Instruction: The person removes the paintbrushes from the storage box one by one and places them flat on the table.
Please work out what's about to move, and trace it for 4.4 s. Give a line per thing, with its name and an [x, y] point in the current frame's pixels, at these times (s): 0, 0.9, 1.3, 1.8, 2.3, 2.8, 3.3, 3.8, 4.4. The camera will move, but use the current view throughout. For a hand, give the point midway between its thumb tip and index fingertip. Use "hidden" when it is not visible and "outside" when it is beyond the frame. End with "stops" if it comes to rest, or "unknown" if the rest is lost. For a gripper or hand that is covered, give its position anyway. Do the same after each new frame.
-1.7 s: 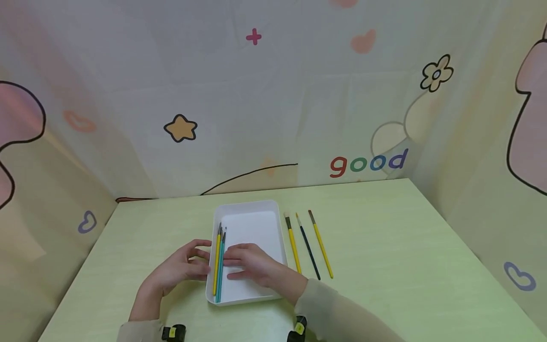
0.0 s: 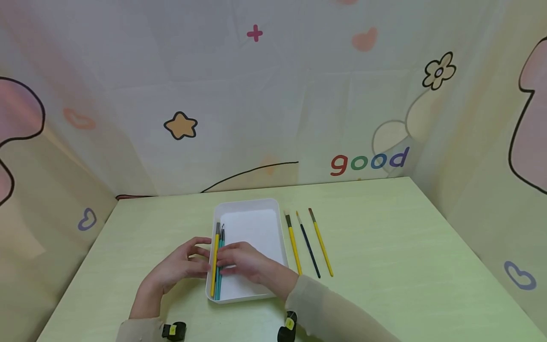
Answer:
yellow paintbrush: [215, 259] [213, 260] [215, 258] [225, 255] [244, 248] [267, 251] [300, 251] [315, 239] [333, 241]
right hand: [223, 249] [220, 250] [221, 251] [230, 244] [247, 238] [268, 240] [298, 239] [312, 230] [328, 233]

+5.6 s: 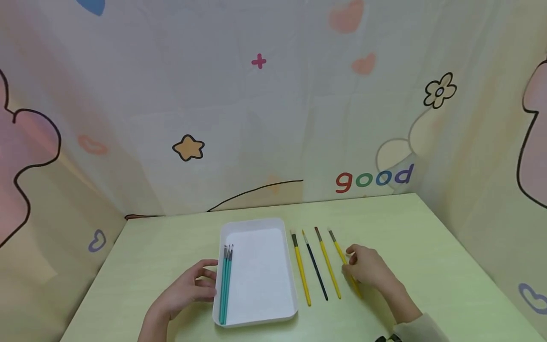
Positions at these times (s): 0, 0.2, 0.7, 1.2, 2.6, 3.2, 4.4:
right hand: [343, 255] [340, 251] [306, 243] [273, 246] [236, 264] [232, 267] [228, 274]

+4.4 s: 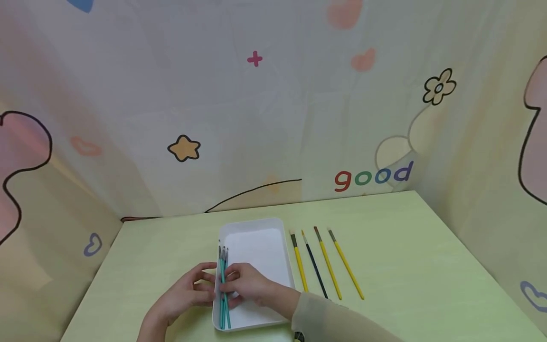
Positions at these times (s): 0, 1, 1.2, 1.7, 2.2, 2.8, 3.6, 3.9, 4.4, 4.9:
teal paintbrush: [224, 283] [247, 273] [251, 271] [263, 262] [290, 254] [316, 246] [346, 247] [352, 248] [353, 253] [352, 256]
right hand: [227, 276] [249, 259] [252, 257] [265, 250] [290, 241] [315, 236] [346, 241] [354, 245] stops

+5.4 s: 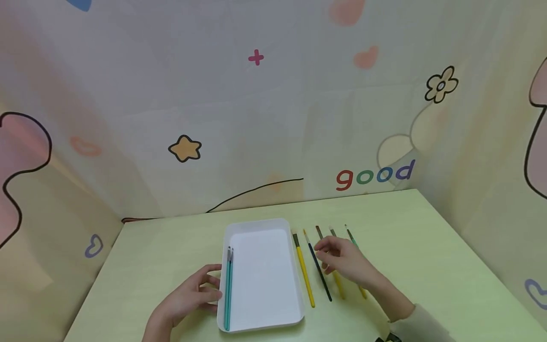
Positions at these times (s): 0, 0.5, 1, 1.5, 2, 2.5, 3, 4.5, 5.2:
teal paintbrush: [227, 288] [227, 288] [227, 288] [227, 288] [226, 288] [229, 287] [232, 289] [265, 268] [310, 240]
right hand: [316, 247] [267, 260] [240, 270] [239, 272] [236, 279] [235, 281] [236, 281] [267, 260] [308, 232]

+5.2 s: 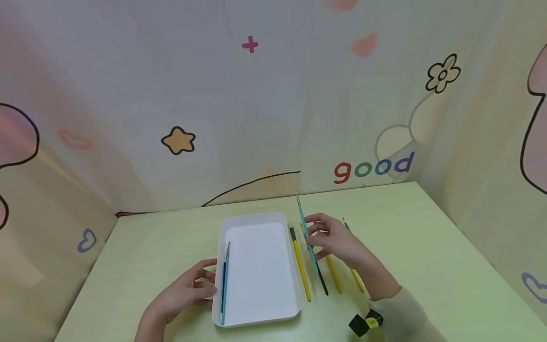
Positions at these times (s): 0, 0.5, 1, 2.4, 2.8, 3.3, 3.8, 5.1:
teal paintbrush: [307, 235] [323, 233] [345, 227] [375, 243] stops
right hand: [305, 226] [320, 224] [342, 223] [373, 239] [365, 230] [340, 217] [300, 223] [239, 249]

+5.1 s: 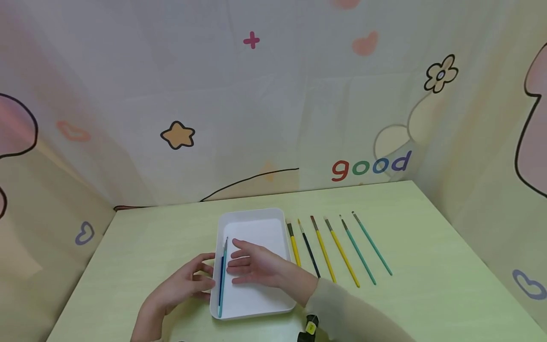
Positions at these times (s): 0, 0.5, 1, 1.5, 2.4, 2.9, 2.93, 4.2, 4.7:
teal paintbrush: [223, 277] [222, 277] [219, 277] [217, 276] [221, 277] [231, 276] [232, 275] [287, 249] [310, 244]
right hand: [238, 244] [235, 249] [230, 252] [225, 257] [227, 261] [235, 259] [236, 258] [286, 236] [307, 230]

